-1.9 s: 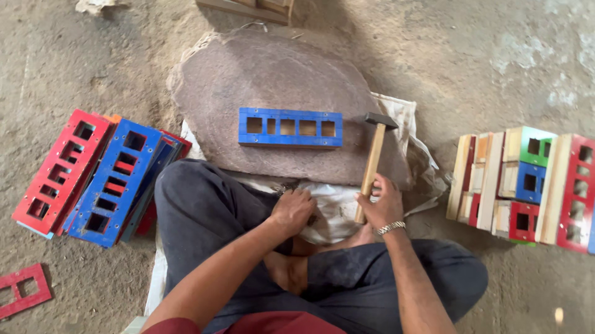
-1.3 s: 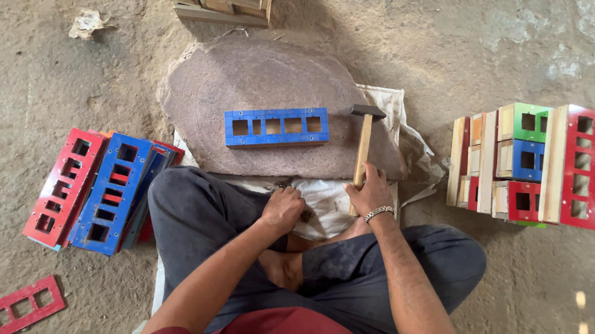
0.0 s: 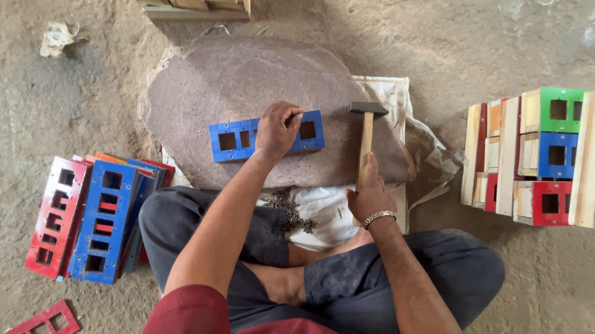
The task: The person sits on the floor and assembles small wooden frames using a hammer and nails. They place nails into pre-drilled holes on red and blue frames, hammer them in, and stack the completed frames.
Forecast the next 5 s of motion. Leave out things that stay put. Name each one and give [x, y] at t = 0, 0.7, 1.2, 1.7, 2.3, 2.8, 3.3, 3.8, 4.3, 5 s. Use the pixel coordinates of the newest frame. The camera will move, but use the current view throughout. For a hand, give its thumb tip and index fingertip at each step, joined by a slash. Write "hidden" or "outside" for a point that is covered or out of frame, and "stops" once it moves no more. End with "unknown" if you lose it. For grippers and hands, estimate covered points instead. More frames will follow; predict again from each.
blue wooden frame with cutouts: [266, 136] [266, 136] [266, 136] [266, 136] [266, 136] [266, 136] [263, 137] [260, 141] [281, 137] [289, 132]
wooden-handled hammer: [365, 153] [359, 152] [330, 151] [325, 152] [329, 152] [406, 201] [356, 152] [361, 167] [367, 164] [367, 169]
left hand: [299, 115]/[299, 111] [300, 118]/[300, 114] [296, 116]/[287, 99] [298, 116]/[287, 98] [292, 120]/[282, 94] [278, 116]/[274, 101] [297, 123]/[295, 106] [279, 139]/[263, 102] [238, 164]/[236, 107] [286, 227]/[290, 221]
right hand: [347, 193]/[375, 153] [344, 182]/[351, 180] [330, 191]/[345, 159] [329, 192]/[341, 158] [327, 190]/[341, 157] [342, 187]/[365, 165] [345, 192]/[353, 183] [352, 186]/[352, 191] [358, 182]/[359, 187] [360, 184]/[363, 189]

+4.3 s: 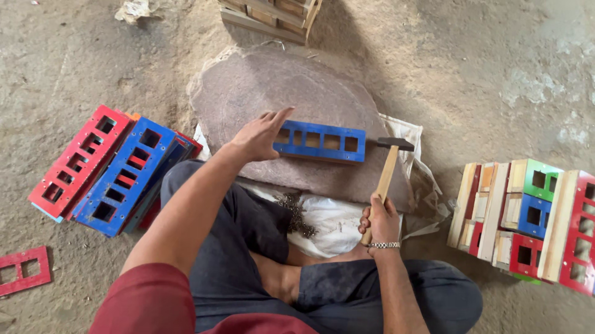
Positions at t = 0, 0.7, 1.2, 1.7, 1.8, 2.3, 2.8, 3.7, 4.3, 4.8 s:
wooden-handled hammer: [385, 181] [384, 186] [383, 185] [385, 184] [385, 184] [384, 182] [381, 173] [304, 156] [300, 149] [298, 151]
left hand: [273, 153]/[289, 104] [293, 226]/[296, 222] [294, 225]/[294, 222] [304, 204]/[307, 203] [299, 177]/[303, 175] [284, 120]/[284, 115] [285, 123]/[286, 119] [277, 123]/[274, 100] [277, 121]/[269, 96] [278, 123]/[267, 98]
right hand: [374, 195]/[373, 200] [374, 198]/[375, 204] [373, 199]/[372, 204] [375, 198]/[372, 206] [374, 198]/[373, 204] [374, 195]/[372, 203] [363, 198]/[365, 198] [300, 188]/[317, 162] [297, 182]/[311, 155] [298, 183]/[311, 155]

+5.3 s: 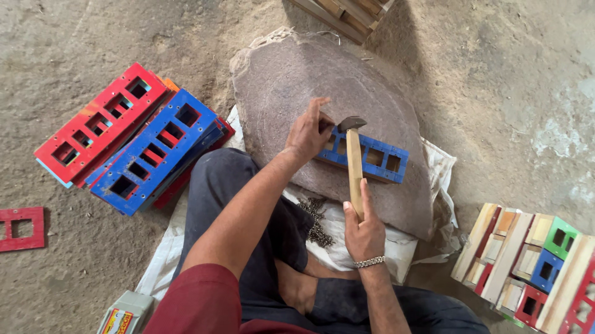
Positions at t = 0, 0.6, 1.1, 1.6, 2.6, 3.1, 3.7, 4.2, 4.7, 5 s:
blue wooden frame with cutouts: [360, 155] [360, 155] [360, 155] [360, 155] [360, 151] [341, 140] [346, 155] [346, 150] [329, 157] [329, 157]
wooden-handled hammer: [355, 170] [358, 167] [386, 155] [345, 172] [406, 212] [429, 218] [428, 224] [428, 226] [424, 222] [399, 215]
left hand: [328, 130]/[326, 101] [329, 128]/[325, 101] [324, 125]/[320, 100] [319, 119]/[318, 108] [337, 139]/[340, 112] [348, 218]/[342, 175] [362, 181]/[358, 152] [358, 179]/[351, 139] [334, 239]/[340, 229] [323, 238]/[328, 235]
right hand: [346, 202]/[366, 177] [347, 204]/[368, 179] [375, 206]/[401, 182] [333, 206]/[344, 204] [385, 237]/[395, 239] [407, 237]/[406, 241] [407, 238]/[404, 244] [408, 238]/[406, 246] [405, 236]/[404, 244] [385, 238]/[386, 242]

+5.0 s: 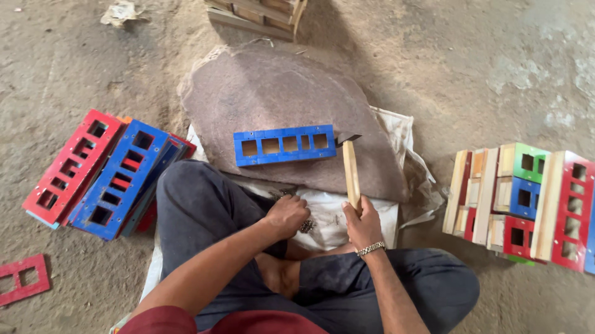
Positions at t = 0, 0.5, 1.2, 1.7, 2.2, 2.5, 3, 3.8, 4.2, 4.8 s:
wooden-handled hammer: [352, 178] [361, 181] [362, 182] [365, 179] [363, 173] [356, 166] [337, 160] [337, 159] [424, 121] [340, 161]
left hand: [297, 221]/[302, 217] [295, 221]/[297, 219] [298, 218]/[298, 217] [306, 139]/[307, 134] [314, 128]/[315, 126] [314, 128]/[315, 125] [310, 126]/[312, 112] [309, 126]/[306, 105] [297, 124]/[296, 103] [299, 124]/[297, 105]
right hand: [344, 202]/[349, 206] [350, 200]/[352, 205] [350, 200]/[353, 204] [352, 198]/[358, 208] [352, 195]/[356, 203] [346, 195]/[358, 184] [332, 191]/[347, 167] [333, 191]/[347, 166] [399, 168]/[397, 168] [330, 193]/[352, 173]

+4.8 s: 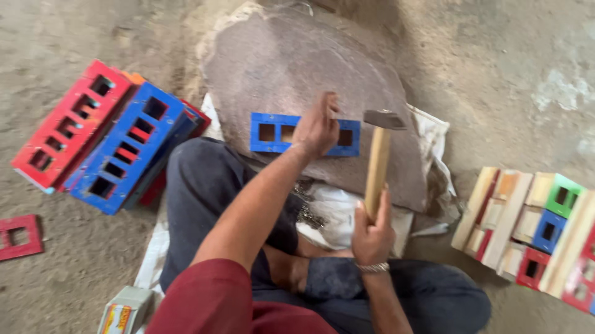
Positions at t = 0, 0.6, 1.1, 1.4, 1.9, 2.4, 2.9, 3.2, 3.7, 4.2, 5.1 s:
blue wooden frame with cutouts: [305, 135] [305, 135] [305, 135] [306, 135] [305, 136] [348, 144] stops
wooden-handled hammer: [377, 172] [388, 185] [407, 172] [374, 174] [399, 199] [397, 196] [404, 202] [404, 203] [403, 204] [407, 202] [346, 182]
left hand: [333, 118]/[336, 96] [346, 132]/[347, 99] [328, 163]/[328, 117] [327, 162]/[327, 115] [259, 164]/[270, 106] [308, 159]/[324, 110] [313, 220]/[321, 212] [311, 218]/[312, 218] [327, 162]/[327, 159] [318, 123]/[319, 119] [314, 128]/[320, 122]
right hand: [361, 205]/[387, 187] [371, 209]/[395, 195] [377, 208]/[410, 193] [359, 204]/[381, 182] [385, 213]/[395, 199] [387, 207]/[391, 200] [393, 211]/[398, 200] [392, 211]/[394, 203] [393, 211]/[398, 199] [394, 210]/[397, 201] [339, 217]/[356, 191]

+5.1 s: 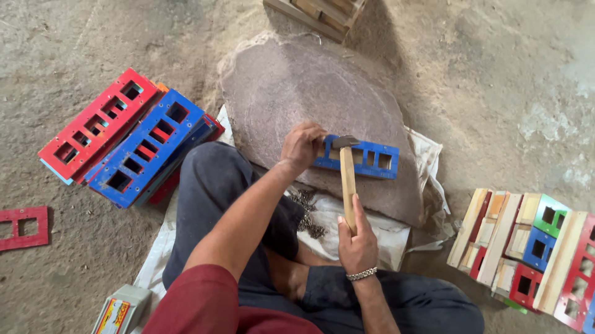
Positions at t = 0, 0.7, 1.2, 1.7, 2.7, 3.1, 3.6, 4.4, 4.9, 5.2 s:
blue wooden frame with cutouts: [350, 156] [350, 156] [350, 156] [350, 156] [360, 145] [358, 155] [360, 156] [354, 149] [354, 144] [348, 165]
wooden-handled hammer: [349, 186] [344, 172] [346, 176] [460, 264] [407, 199] [372, 204] [373, 216] [409, 206] [405, 210] [405, 216]
left hand: [320, 137]/[326, 133] [320, 136]/[320, 114] [321, 138]/[318, 110] [308, 129]/[304, 110] [315, 156]/[344, 135] [320, 165]/[316, 139] [316, 163]/[313, 143] [314, 133]/[316, 151] [311, 133]/[316, 154] [340, 188]/[339, 157]
right hand: [341, 218]/[357, 195] [339, 206]/[352, 181] [338, 207]/[353, 182] [410, 229]/[421, 228] [382, 226]/[409, 214] [356, 235]/[377, 216] [349, 233]/[354, 225] [388, 226]/[414, 211] [390, 223]/[405, 210] [395, 225]/[408, 214]

